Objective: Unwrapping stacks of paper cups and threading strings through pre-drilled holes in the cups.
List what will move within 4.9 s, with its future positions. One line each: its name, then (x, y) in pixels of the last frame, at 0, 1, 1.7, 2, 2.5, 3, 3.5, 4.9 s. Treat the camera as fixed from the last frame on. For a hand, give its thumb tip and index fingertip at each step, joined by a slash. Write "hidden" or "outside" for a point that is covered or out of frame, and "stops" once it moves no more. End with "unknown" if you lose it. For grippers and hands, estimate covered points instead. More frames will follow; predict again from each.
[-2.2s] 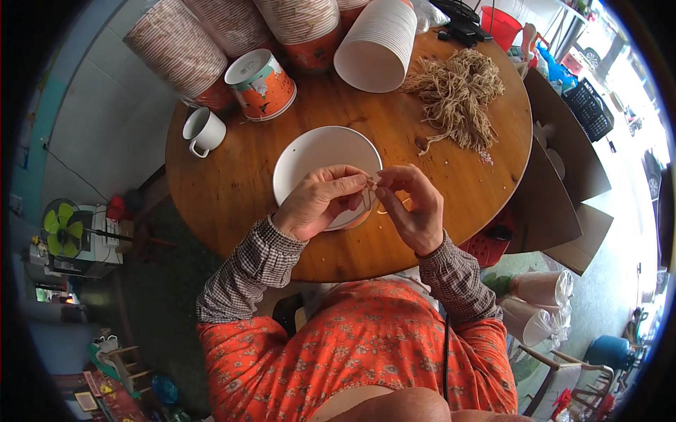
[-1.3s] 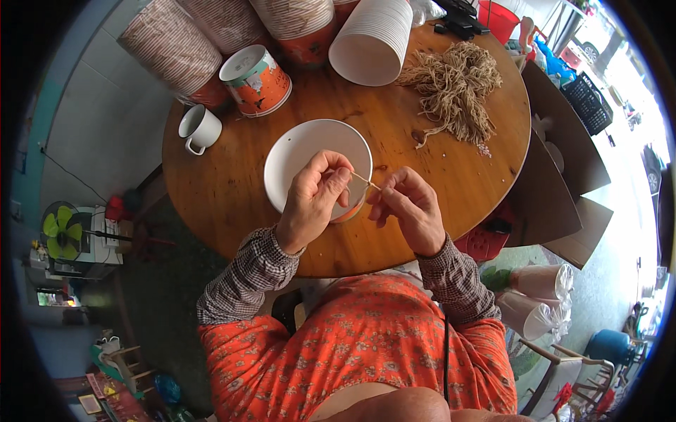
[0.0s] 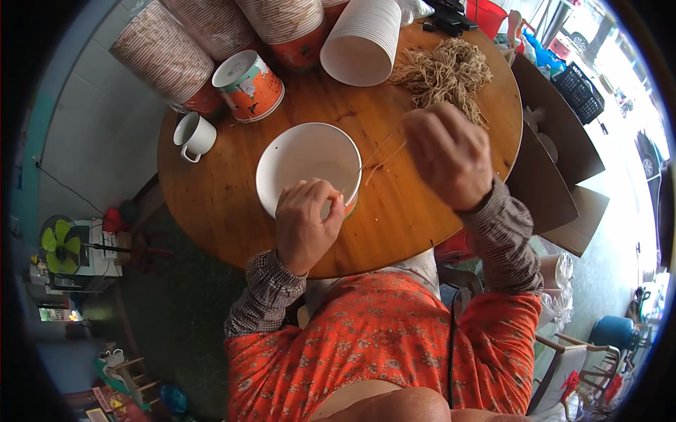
piece of tan twine: (382, 161) (357, 221) (367, 220) (362, 212) (348, 215) (358, 215) (343, 117) (319, 148)
left hand: (339, 196)/(332, 198) (337, 238)/(341, 225) (355, 222)/(357, 216) (362, 221)/(362, 217) (359, 216)/(340, 217) (353, 216)/(348, 212) (373, 203)/(370, 165) (317, 195)/(322, 174)
right hand: (415, 133)/(412, 126) (379, 256)/(369, 244) (389, 250)/(384, 231) (374, 217)/(366, 208) (365, 216)/(362, 206) (366, 221)/(368, 207) (360, 47)/(353, 47) (340, 193)/(338, 188)

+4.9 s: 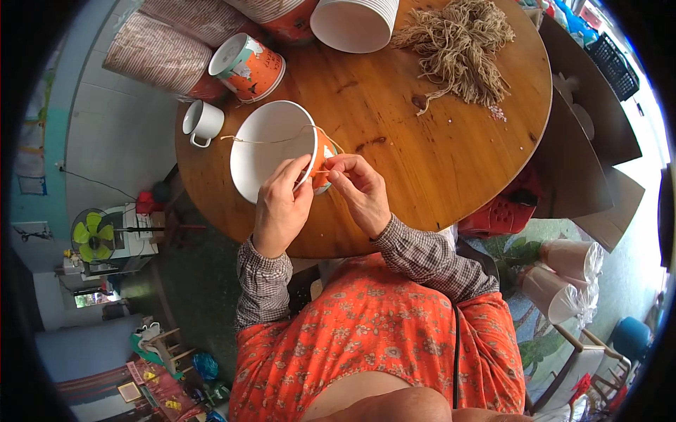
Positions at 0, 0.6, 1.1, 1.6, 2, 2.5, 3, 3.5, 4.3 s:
orange paper cup with white interior: (283, 151) (283, 151) (277, 162) (274, 169) (278, 166) stops
piece of tan twine: (308, 128) (311, 124) (312, 129) (309, 130) (312, 132) (314, 133) (315, 135) (319, 184) (313, 146)
left hand: (306, 178)/(308, 156) (307, 175)/(308, 155) (308, 166)/(312, 162) (308, 164)/(308, 163) (301, 162)/(304, 157) (304, 166)/(306, 166) (309, 173)/(307, 171) (313, 178)/(306, 180) (304, 176)/(299, 159)
right hand: (333, 174)/(332, 168) (330, 168)/(328, 163) (323, 168)/(327, 166) (324, 163)/(325, 162) (323, 162)/(324, 165) (319, 167)/(325, 165) (331, 180)/(333, 177) (324, 190)/(325, 181) (319, 170)/(322, 166)

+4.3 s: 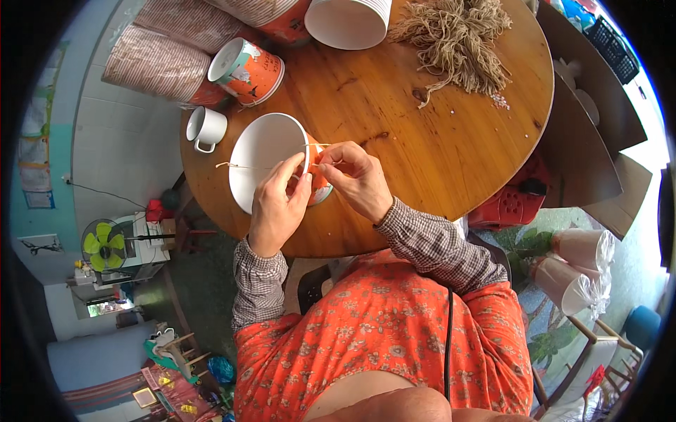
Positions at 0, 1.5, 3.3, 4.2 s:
piece of tan twine: (315, 145) (298, 156) (269, 179) (291, 165)
left hand: (307, 175)/(302, 159) (288, 162)/(293, 160) (265, 190)/(272, 190) (273, 177)/(278, 172)
right hand: (323, 168)/(325, 165) (318, 142)/(305, 138) (294, 201)/(284, 197) (317, 165)/(318, 161)

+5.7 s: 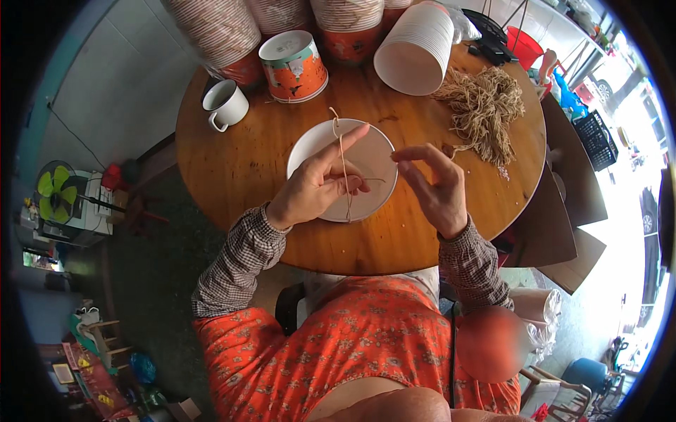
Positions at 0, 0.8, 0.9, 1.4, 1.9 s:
orange paper cup with white interior: (342, 170) (342, 170) (342, 170) (342, 170) (354, 183)
left hand: (357, 181)/(363, 126) (358, 183)/(367, 148) (354, 184)/(360, 165) (330, 186)/(339, 187) (336, 191)/(345, 192)
right hand: (400, 166)/(399, 153) (382, 179)/(384, 173) (382, 179)/(385, 172) (375, 211)/(367, 189) (359, 184)/(356, 177)

